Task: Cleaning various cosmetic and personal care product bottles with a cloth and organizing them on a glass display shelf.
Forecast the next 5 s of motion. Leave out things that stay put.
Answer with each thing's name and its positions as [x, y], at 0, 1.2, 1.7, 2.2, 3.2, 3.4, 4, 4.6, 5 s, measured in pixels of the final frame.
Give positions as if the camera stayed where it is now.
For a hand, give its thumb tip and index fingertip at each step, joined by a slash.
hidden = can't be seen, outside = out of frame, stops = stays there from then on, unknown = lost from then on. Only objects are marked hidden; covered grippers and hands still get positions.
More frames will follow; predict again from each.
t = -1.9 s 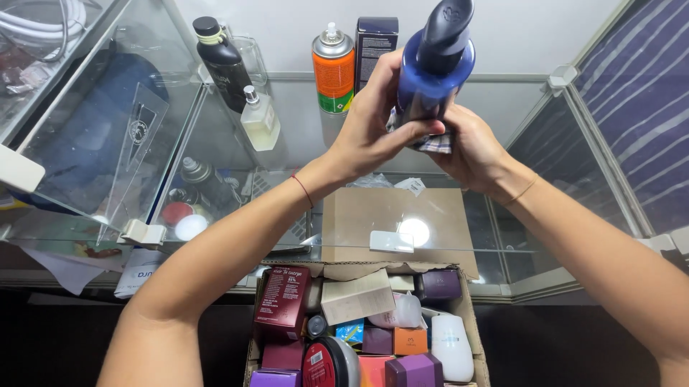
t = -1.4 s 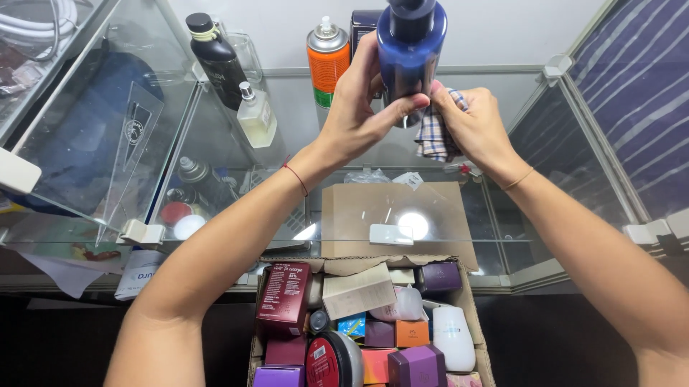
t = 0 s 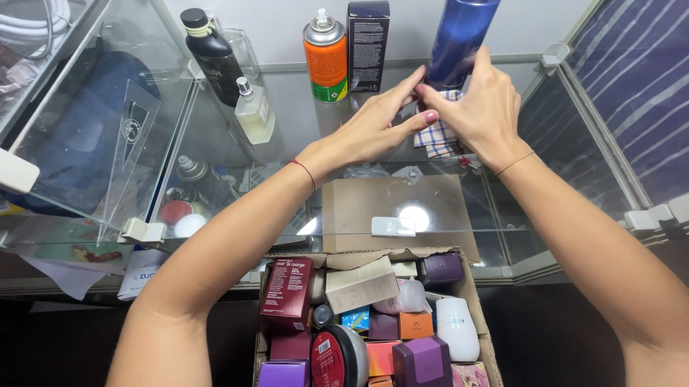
blue pump bottle: [461, 34] [566, 18] [554, 24] stops
checked cloth: [439, 131] [523, 86] [443, 135] [437, 137] stops
navy product box: [367, 47] [370, 47] [370, 46] [406, 69] [394, 82] [394, 86] [391, 84] [389, 75] [336, 86]
navy cosmetic tube: hidden hidden hidden hidden hidden hidden hidden [448, 55] [437, 72]
left hand: [433, 115]/[423, 65] [370, 56]/[363, 23] [374, 58]/[361, 13] [407, 91]/[404, 28] [402, 107]/[413, 55] [401, 110]/[415, 62] [388, 104]/[414, 61] [390, 96]/[401, 45] [415, 76]/[428, 59]
right hand: [419, 87]/[465, 65] [526, 42]/[589, 25] [429, 86]/[436, 92] [416, 76]/[427, 36] [425, 80]/[424, 48] [420, 86]/[420, 59] [430, 80]/[428, 71] [480, 32]/[488, 45] [476, 34]/[483, 46]

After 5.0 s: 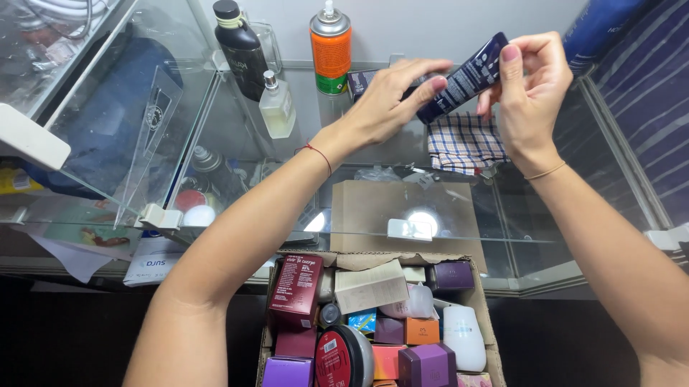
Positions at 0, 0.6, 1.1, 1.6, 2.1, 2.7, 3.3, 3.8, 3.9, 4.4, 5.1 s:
checked cloth: [465, 143] [449, 130] [429, 88] [454, 50] [462, 52] [447, 62] [432, 72] [455, 48] [465, 69] [451, 111] [441, 160]
navy cosmetic tube: [463, 80] [408, 57] [437, 43] [416, 90] [421, 80] [421, 89] [431, 37] [433, 70] [429, 56] [445, 79] [436, 61]
left hand: [441, 81]/[454, 66] [397, 47]/[420, 78] [410, 56]/[428, 74] [406, 45]/[437, 88] [416, 59]/[428, 80] [410, 50]/[430, 62] [408, 38]/[447, 70] [436, 74]/[448, 64] [435, 68]/[438, 43] [448, 91]/[458, 70] [439, 85]/[439, 44]
right hand: [506, 44]/[511, 56] [445, 135]/[449, 131] [407, 137]/[399, 129] [459, 92]/[422, 68] [469, 94]/[432, 64] [442, 99]/[412, 83] [431, 113]/[402, 95] [473, 86]/[455, 44] [472, 90]/[458, 43] [460, 86]/[460, 89] [424, 113]/[459, 43]

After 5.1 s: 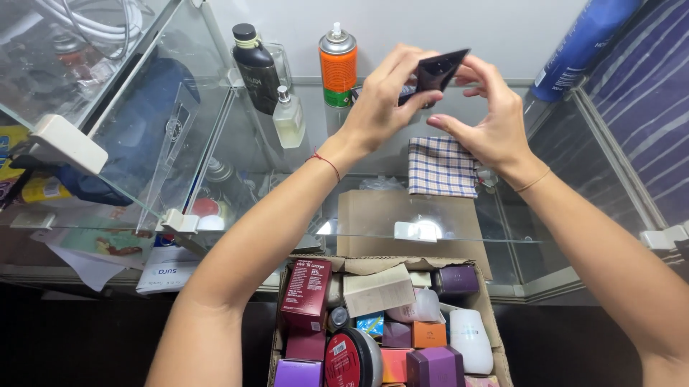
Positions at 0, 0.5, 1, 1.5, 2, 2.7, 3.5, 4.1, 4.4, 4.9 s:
navy product box: [377, 96] [411, 93] [426, 94] [419, 98] [431, 89] [433, 82] [438, 84] [441, 85] [440, 86] [437, 78]
navy cosmetic tube: [437, 73] [487, 67] [495, 57] [476, 68] [500, 57] [483, 60] [466, 78] hidden hidden hidden
left hand: [440, 95]/[439, 57] [424, 116]/[404, 59] [419, 102]/[435, 71] [422, 115]/[414, 75] [424, 116]/[433, 65] [426, 107]/[447, 55] [431, 112]/[453, 57] [431, 112]/[457, 59] [432, 113]/[459, 61] [433, 109]/[450, 50]
right hand: [426, 121]/[457, 57] [468, 79]/[508, 57] [493, 63]/[525, 54] [474, 74]/[506, 59] [509, 59]/[530, 52] [491, 61]/[494, 51] [468, 72]/[468, 63] [470, 73]/[477, 61] [468, 76]/[476, 71] [464, 80]/[472, 69]

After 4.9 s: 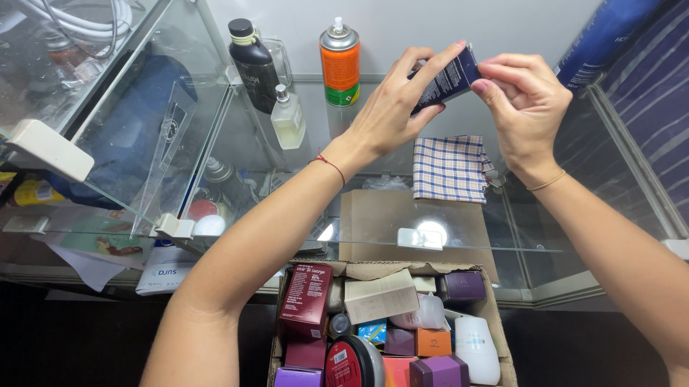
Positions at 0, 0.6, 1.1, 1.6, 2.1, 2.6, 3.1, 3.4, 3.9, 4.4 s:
checked cloth: [450, 168] [450, 168] [464, 111] [473, 69] [462, 76] [426, 93] [422, 97] [435, 89] [489, 49] [412, 112]
navy product box: [445, 78] [425, 65] [422, 75] [447, 96] [435, 88] [419, 57] [430, 50] [445, 53] [437, 88] [416, 53]
left hand: [440, 109]/[458, 47] [430, 88]/[429, 32] [438, 95]/[416, 67] [460, 121]/[447, 86] [452, 107]/[435, 80] [381, 38]/[439, 45] [410, 35]/[451, 72] [418, 47]/[468, 80] [444, 71]/[446, 91] [390, 38]/[430, 56]
right hand: [473, 79]/[482, 67] [435, 110]/[466, 100] [473, 80]/[491, 77] [447, 99]/[477, 62] [492, 102]/[463, 72] [445, 129]/[397, 116] [439, 149]/[403, 127] [444, 132]/[409, 114] [493, 82]/[469, 49] [427, 150]/[392, 141]

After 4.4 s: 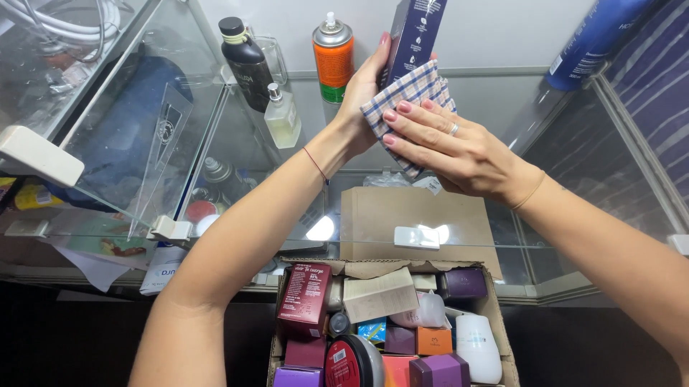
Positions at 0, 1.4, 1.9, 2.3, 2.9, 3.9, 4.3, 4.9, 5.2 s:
checked cloth: [409, 110] [453, 138] [448, 124] [430, 168] stops
navy product box: [413, 48] [451, 70] [413, 51] [454, 73] [457, 86] [454, 87] [453, 86] [454, 82] [508, 62]
left hand: [386, 33]/[428, 51] [462, 114]/[436, 53] [436, 79]/[395, 20] [429, 105]/[436, 45] [439, 128]/[444, 80] [444, 121]/[435, 101] [437, 118]/[431, 97] [441, 120]/[436, 87] [447, 138]/[436, 68]
right hand: [425, 148]/[390, 140] [450, 112]/[439, 110] [447, 100]/[436, 111] [443, 96]/[464, 58] [444, 88]/[478, 40] [441, 87]/[486, 35] [453, 78]/[490, 42] [442, 86]/[490, 25] [507, 60]/[540, 13]

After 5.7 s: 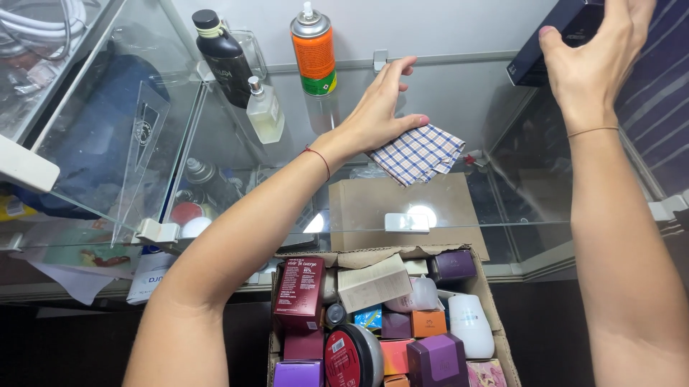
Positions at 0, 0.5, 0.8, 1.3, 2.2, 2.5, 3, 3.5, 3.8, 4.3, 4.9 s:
checked cloth: [418, 153] [418, 153] [418, 153] [418, 153] [407, 107] [474, 37] [433, 64] [452, 57] [463, 56] [433, 64] [417, 68]
navy product box: [552, 43] [584, 41] [594, 40] [605, 35] [602, 44] stops
orange aerosol can: [313, 53] [313, 53] [313, 53] [316, 43] [380, 50] [397, 61] [407, 71] [409, 81] [412, 88] [406, 66] [404, 55]
left hand: [427, 122]/[416, 61] [426, 121]/[412, 59] [416, 86]/[412, 41] [350, 39]/outside [394, 74]/[378, 51] [421, 86]/[386, 42] [433, 93]/[412, 62] [419, 63]/[436, 81] [414, 60]/[452, 88] [429, 81]/[402, 47] [390, 29]/[433, 47]
right hand: [550, 29]/outside [571, 50]/[647, 0] [569, 53]/[644, 4] [555, 41]/outside [420, 105]/[404, 100] [495, 35]/[484, 22] [467, 59]/[437, 54] [472, 58]/[452, 44] [466, 63]/[451, 59] [461, 67]/[432, 60] [427, 96]/[396, 86]

